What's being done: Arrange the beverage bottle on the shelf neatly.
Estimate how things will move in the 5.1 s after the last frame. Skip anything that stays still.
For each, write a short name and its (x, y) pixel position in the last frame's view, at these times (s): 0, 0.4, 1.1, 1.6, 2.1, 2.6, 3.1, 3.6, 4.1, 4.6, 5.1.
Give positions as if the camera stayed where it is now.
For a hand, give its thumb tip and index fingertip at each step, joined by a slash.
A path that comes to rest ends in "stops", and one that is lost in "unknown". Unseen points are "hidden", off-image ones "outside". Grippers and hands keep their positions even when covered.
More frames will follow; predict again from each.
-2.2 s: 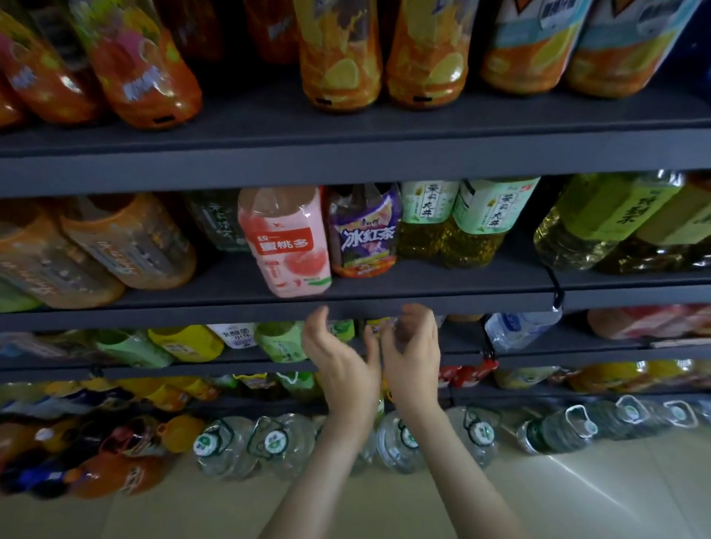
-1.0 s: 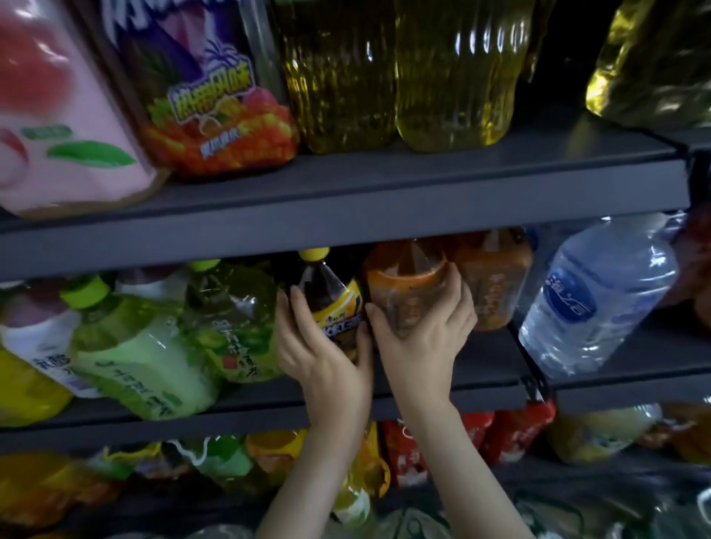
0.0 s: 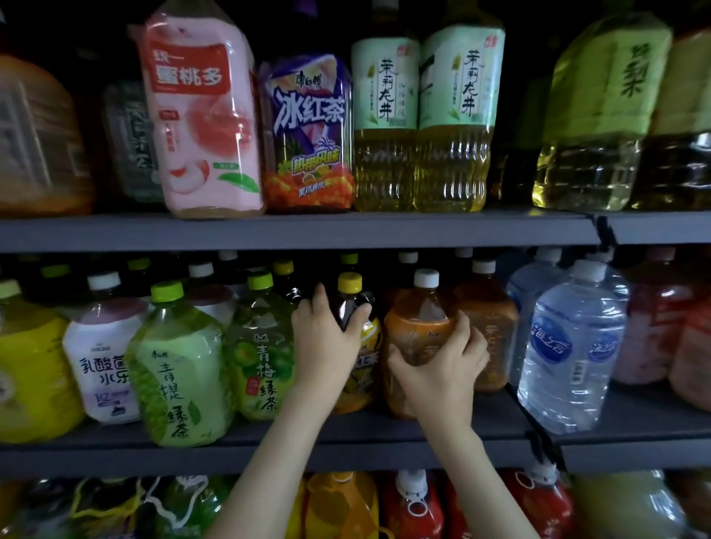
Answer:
yellow-capped iced black tea bottle: (355, 350) (350, 351) (341, 351) (335, 370) (275, 356) stops
green plum tea bottle: (262, 351) (262, 351) (273, 354) (229, 395) (174, 410) (274, 421) (354, 367) (350, 345) (340, 352) stops
green grape tea bottle: (180, 370) (180, 370) (180, 370) (180, 370) (180, 370) (180, 370) (180, 370) (180, 370) (179, 371) (188, 377) (209, 462)
left hand: (364, 303)/(318, 279) (355, 291)/(347, 309) (275, 296)/(245, 275) (210, 322)/(215, 324) (154, 297)/(162, 309) (274, 305)/(272, 326) (361, 289)/(348, 313) (336, 336)/(323, 291) (189, 393)/(137, 368) (191, 409)/(159, 372) (199, 489)/(214, 449)
right hand: (391, 349)/(460, 313) (409, 311)/(454, 272) (336, 299)/(364, 271) (324, 298)/(329, 298) (254, 290)/(266, 288) (267, 434)/(297, 344) (367, 384)/(394, 350) (366, 395)/(365, 363) (203, 419)/(227, 375) (189, 427)/(221, 377) (199, 458)/(232, 407)

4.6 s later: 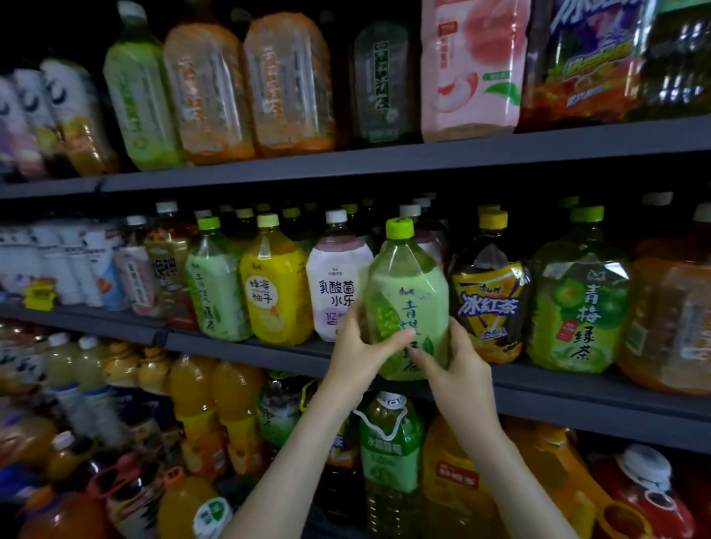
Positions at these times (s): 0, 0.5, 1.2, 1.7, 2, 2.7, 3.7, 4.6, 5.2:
green grape tea bottle: (407, 306) (447, 380) (412, 403) (184, 319) outside (70, 258) outside hidden hidden
yellow honey pomelo bottle: (276, 286) (276, 286) (276, 286) (276, 286) (276, 286) (276, 286) (276, 286) (276, 286) (253, 290)
left hand: (420, 331)/(383, 298) (451, 398)/(455, 368) (428, 342)/(419, 382) (195, 244)/(214, 300) outside/(75, 189) (45, 261)/(128, 257) outside (240, 279)/(241, 242) (214, 280)/(196, 243)
right hand: (411, 349)/(434, 310) (454, 368)/(455, 337) (399, 338)/(415, 379) (170, 238)/(200, 306) outside/(28, 197) (131, 149)/(175, 183) outside (263, 256)/(270, 224) (232, 232)/(244, 237)

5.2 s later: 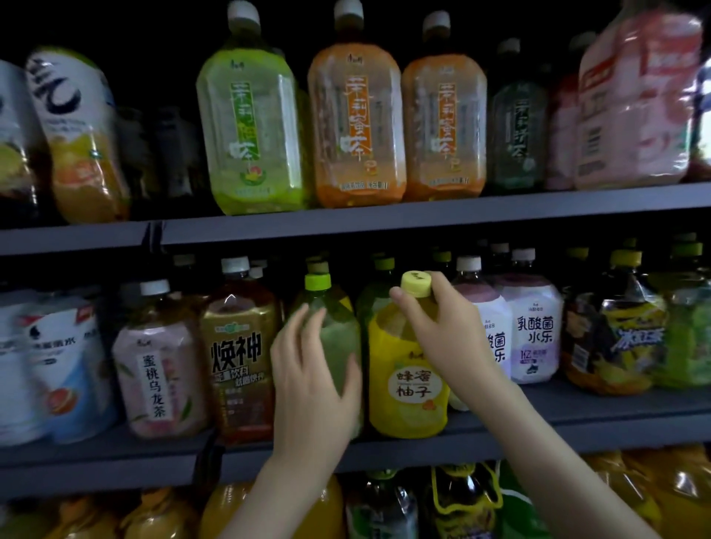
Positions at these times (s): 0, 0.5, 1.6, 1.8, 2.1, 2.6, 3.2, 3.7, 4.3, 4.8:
green grape tea bottle: (327, 356) (319, 374) (404, 372) (411, 349) (408, 348) (400, 348) (390, 348) stops
yellow honey pomelo bottle: (408, 361) (416, 366) (318, 357) stops
white and purple yogurt drink bottle: (480, 328) (480, 328) (480, 328) (480, 328) (480, 328) (480, 328) (488, 342) (598, 493) (574, 364) (549, 341)
left hand: (353, 357)/(322, 308) (306, 296)/(294, 276) (397, 258)/(388, 245) (413, 256)/(404, 245) (406, 289)/(399, 264) (387, 391)/(416, 325) (458, 368)/(442, 314) (625, 475)/(556, 447) (587, 363)/(558, 338) (561, 353)/(505, 307)
right hand: (391, 289)/(402, 294) (423, 284)/(424, 290) (398, 409)/(427, 320) (418, 388)/(441, 332) (420, 382)/(439, 338) (438, 377)/(456, 341) (498, 280)/(502, 284) (601, 395)/(587, 381) (584, 376)/(567, 354) (564, 360)/(567, 335)

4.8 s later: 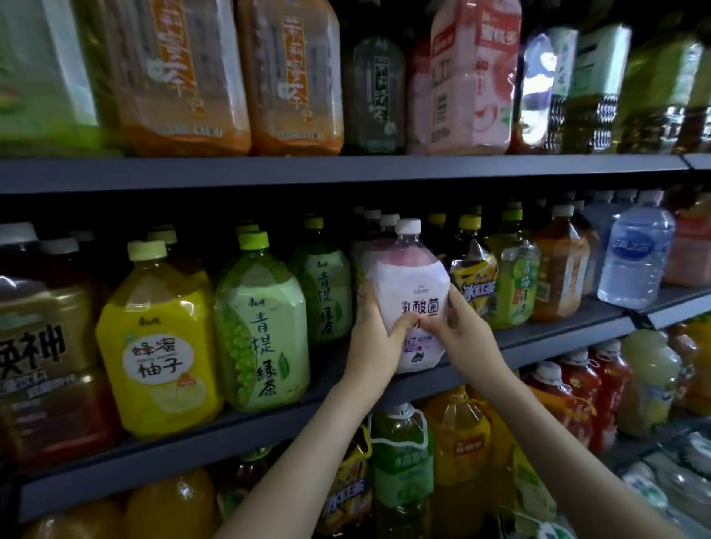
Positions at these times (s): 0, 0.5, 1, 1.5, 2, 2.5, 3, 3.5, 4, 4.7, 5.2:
green grape tea bottle: hidden outside outside outside (421, 443) (350, 335) (347, 320) (343, 311) stops
gold and red energy drink bottle: (42, 356) (42, 356) (42, 356) (42, 356) (42, 356) (42, 356) (42, 356) (42, 356) (42, 356) (68, 355) outside
left hand: (417, 310)/(373, 272) outside outside outside (457, 428)/(405, 349) (366, 345)/(322, 281) (362, 331)/(325, 254) (333, 341)/(327, 260) (34, 399)/outside outside unknown
right hand: (419, 316)/(423, 293) outside outside outside (431, 493)/(434, 363) (342, 379)/(383, 288) (348, 354)/(387, 280) (345, 363)/(381, 289) (152, 408)/(184, 339) outside/(29, 246) outside

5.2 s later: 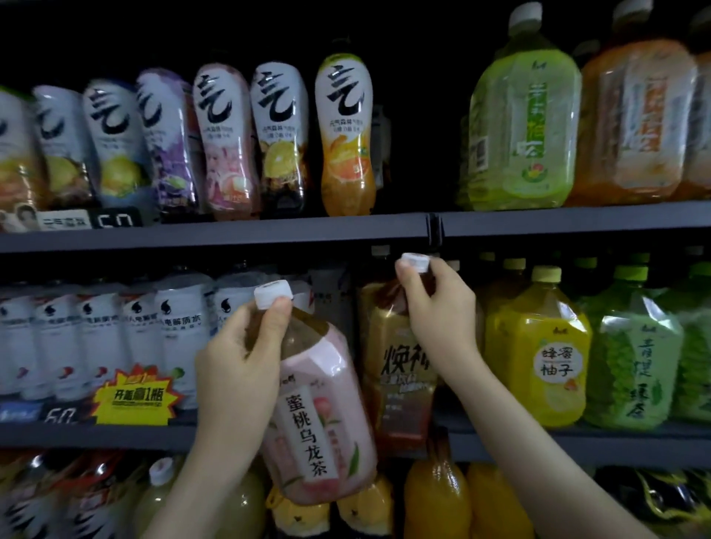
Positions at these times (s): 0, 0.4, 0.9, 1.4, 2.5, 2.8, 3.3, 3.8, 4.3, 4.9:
pink peach oolong tea bottle: (311, 406) (272, 408) (414, 378) (464, 356) (467, 352) (467, 352) (467, 352) (467, 352) hidden hidden
gold and red energy drink bottle: (402, 358) (375, 341) (370, 329) (370, 329) (370, 329) hidden hidden hidden hidden hidden
left hand: (285, 303)/(292, 335) (254, 312)/(267, 324) (419, 299)/(413, 300) (465, 279)/(457, 288) (566, 406)/(571, 372) (709, 413)/outside outside outside outside outside
right hand: (405, 262)/(402, 268) (358, 259)/(369, 261) (416, 409)/(438, 341) (477, 359)/(498, 341) (553, 401)/(585, 373) outside outside outside outside outside

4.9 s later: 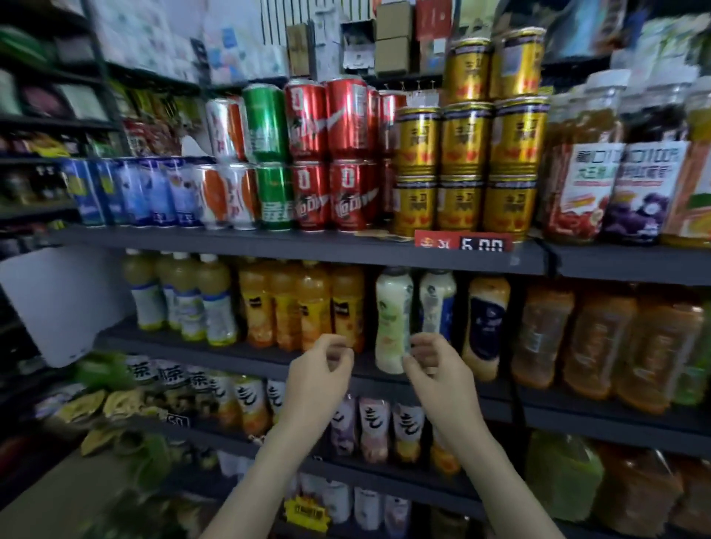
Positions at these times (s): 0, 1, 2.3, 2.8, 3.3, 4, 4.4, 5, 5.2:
pale yellow drink bottle with blue label: (189, 298) (189, 298) (189, 298) (189, 298) (189, 298) (195, 295) (211, 295) (196, 293) (196, 293)
left hand: (349, 341)/(349, 334) (101, 223)/(93, 207) (145, 320)/(140, 308) (155, 310)/(147, 301) (152, 310)/(149, 300) (193, 325)/(187, 310) (201, 324)/(200, 304) (262, 325)/(249, 308) (272, 323)/(253, 312)
right hand: (404, 349)/(407, 335) (138, 231)/(136, 211) (162, 332)/(175, 314) (161, 307)/(190, 292) (163, 306)/(191, 294) (211, 335)/(239, 316) (220, 330)/(240, 305) (302, 342)/(340, 334) (304, 339)/(344, 327)

